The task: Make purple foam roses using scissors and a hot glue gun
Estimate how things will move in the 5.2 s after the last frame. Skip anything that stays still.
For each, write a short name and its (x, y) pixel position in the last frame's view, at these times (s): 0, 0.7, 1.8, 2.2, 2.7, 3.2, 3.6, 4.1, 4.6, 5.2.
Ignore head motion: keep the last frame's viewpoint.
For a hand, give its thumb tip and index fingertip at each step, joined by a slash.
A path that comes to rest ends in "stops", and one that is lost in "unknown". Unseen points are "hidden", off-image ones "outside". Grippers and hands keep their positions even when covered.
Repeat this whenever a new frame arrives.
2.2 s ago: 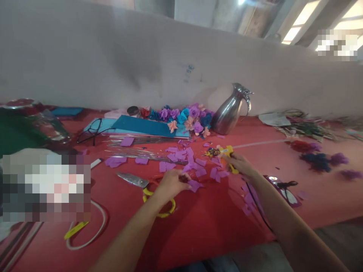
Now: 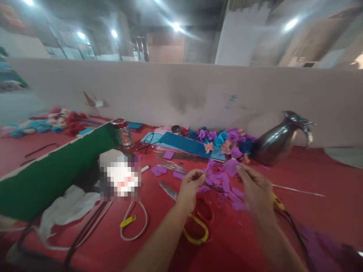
unfinished purple foam rose: (210, 168) (223, 176) stops
purple foam petal: (231, 167) (225, 174) (223, 176) (223, 175) (222, 175) (221, 174) (221, 173) (223, 174) hidden hidden
left hand: (208, 176)/(204, 177) (219, 185)/(213, 184) (220, 186)/(213, 182) (220, 186)/(214, 182) (219, 183)/(215, 181) (217, 183)/(214, 181) (218, 182)/(216, 181) (218, 184)/(218, 181) (219, 184)/(216, 181) (218, 182)/(216, 184)
right hand: (236, 170)/(234, 167) (231, 174)/(228, 175) (228, 176)/(223, 174) (228, 176)/(223, 175) (227, 179)/(225, 175) (218, 182)/(215, 181) (218, 182)/(215, 181) (220, 181)/(219, 184) stops

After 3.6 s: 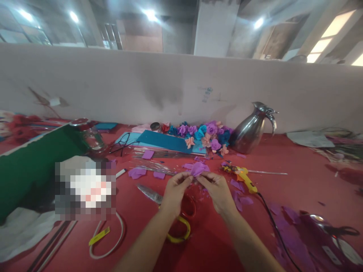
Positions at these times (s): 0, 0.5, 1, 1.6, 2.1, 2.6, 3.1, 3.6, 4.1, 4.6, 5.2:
unfinished purple foam rose: (197, 169) (200, 170) (198, 169) (199, 170) (198, 171) (196, 176) (196, 175) (193, 171) (190, 172) (190, 171) (192, 175)
right hand: (197, 178)/(193, 177) (199, 177)/(198, 179) (199, 175)/(198, 177) (199, 177)/(199, 180) (195, 179)/(196, 178) (194, 183)/(192, 182) (194, 180)/(192, 180) (193, 181)/(194, 183) (190, 186)/(192, 184) (191, 181)/(191, 180) (193, 181)/(189, 180)

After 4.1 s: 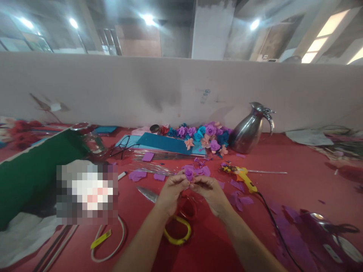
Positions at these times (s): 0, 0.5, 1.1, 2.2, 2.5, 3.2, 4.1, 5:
unfinished purple foam rose: (189, 174) (189, 172) (192, 176) (191, 170) (179, 164) (185, 172) (196, 174) (190, 172)
left hand: (191, 182)/(192, 181) (191, 179)/(195, 180) (193, 180)/(197, 177) (193, 179)/(193, 177) (180, 171)/(180, 170) (182, 174)/(181, 172) (191, 182)/(191, 178) (188, 175)/(186, 175)
right hand: (190, 187)/(191, 185) (191, 182)/(191, 182) (193, 182)/(188, 181) (192, 182)/(190, 182) (201, 178)/(196, 178) (201, 185)/(196, 185) (193, 181)/(193, 179) (199, 176)/(198, 175)

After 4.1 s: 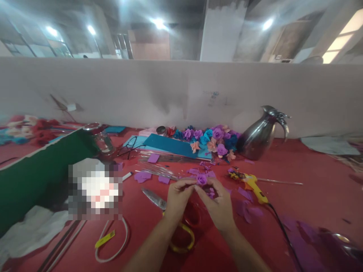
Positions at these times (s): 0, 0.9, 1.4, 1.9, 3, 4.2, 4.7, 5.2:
unfinished purple foam rose: (202, 180) (195, 177) (198, 175) (145, 167) (166, 170) (148, 167) (144, 167) (144, 167)
left hand: (196, 187)/(196, 183) (193, 180)/(191, 179) (195, 182)/(193, 182) (147, 176)/(148, 173) (163, 170)/(162, 169) (148, 178)/(150, 175) (141, 177)/(144, 175) (139, 175)/(139, 175)
right hand: (198, 187)/(199, 185) (204, 182)/(204, 180) (203, 184)/(202, 186) (197, 192)/(194, 186) (194, 191)/(191, 189) (199, 188)/(200, 185) (198, 187)/(194, 183) (179, 183)/(178, 182)

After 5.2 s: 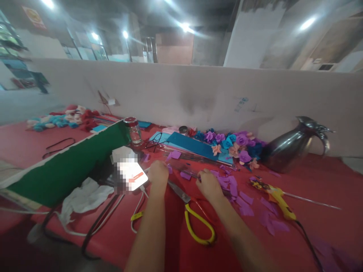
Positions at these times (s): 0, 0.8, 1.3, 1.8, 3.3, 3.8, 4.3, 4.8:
yellow hot glue gun: (277, 196) (277, 196) (277, 196) (277, 196) hidden (284, 193) (300, 214) (285, 243)
unfinished purple foam rose: (169, 159) (169, 157) (207, 161) (207, 159) (201, 152) (207, 158) (239, 206) (234, 216)
left hand: (165, 166)/(164, 166) (165, 164)/(168, 163) (212, 177)/(211, 176) (214, 174)/(210, 173) (215, 168)/(209, 169) (221, 176)/(214, 173) (234, 202)/(232, 199) (232, 212)/(232, 210)
right hand: (200, 180)/(198, 178) (219, 185)/(212, 181) (211, 183)/(213, 167) (212, 181)/(214, 168) unknown

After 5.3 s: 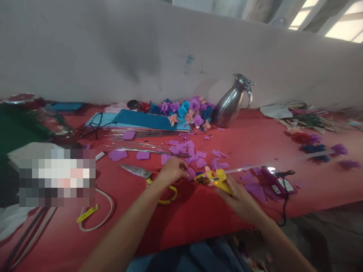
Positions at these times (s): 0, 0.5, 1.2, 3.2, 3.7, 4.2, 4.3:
yellow hot glue gun: (217, 179) (219, 175) (220, 176) (226, 143) stops
unfinished purple foam rose: (191, 174) (191, 173) (191, 174) (133, 124) (112, 125) (85, 127) (85, 130)
left hand: (188, 177)/(188, 172) (187, 176)/(188, 172) (188, 177)/(188, 172) (150, 135)/(146, 136) unknown
right hand: (217, 189)/(216, 180) (219, 184)/(218, 177) (220, 184)/(221, 178) (202, 159)/(202, 153) (183, 152)/(180, 153) (176, 151)/(174, 152) (165, 153)/(163, 154)

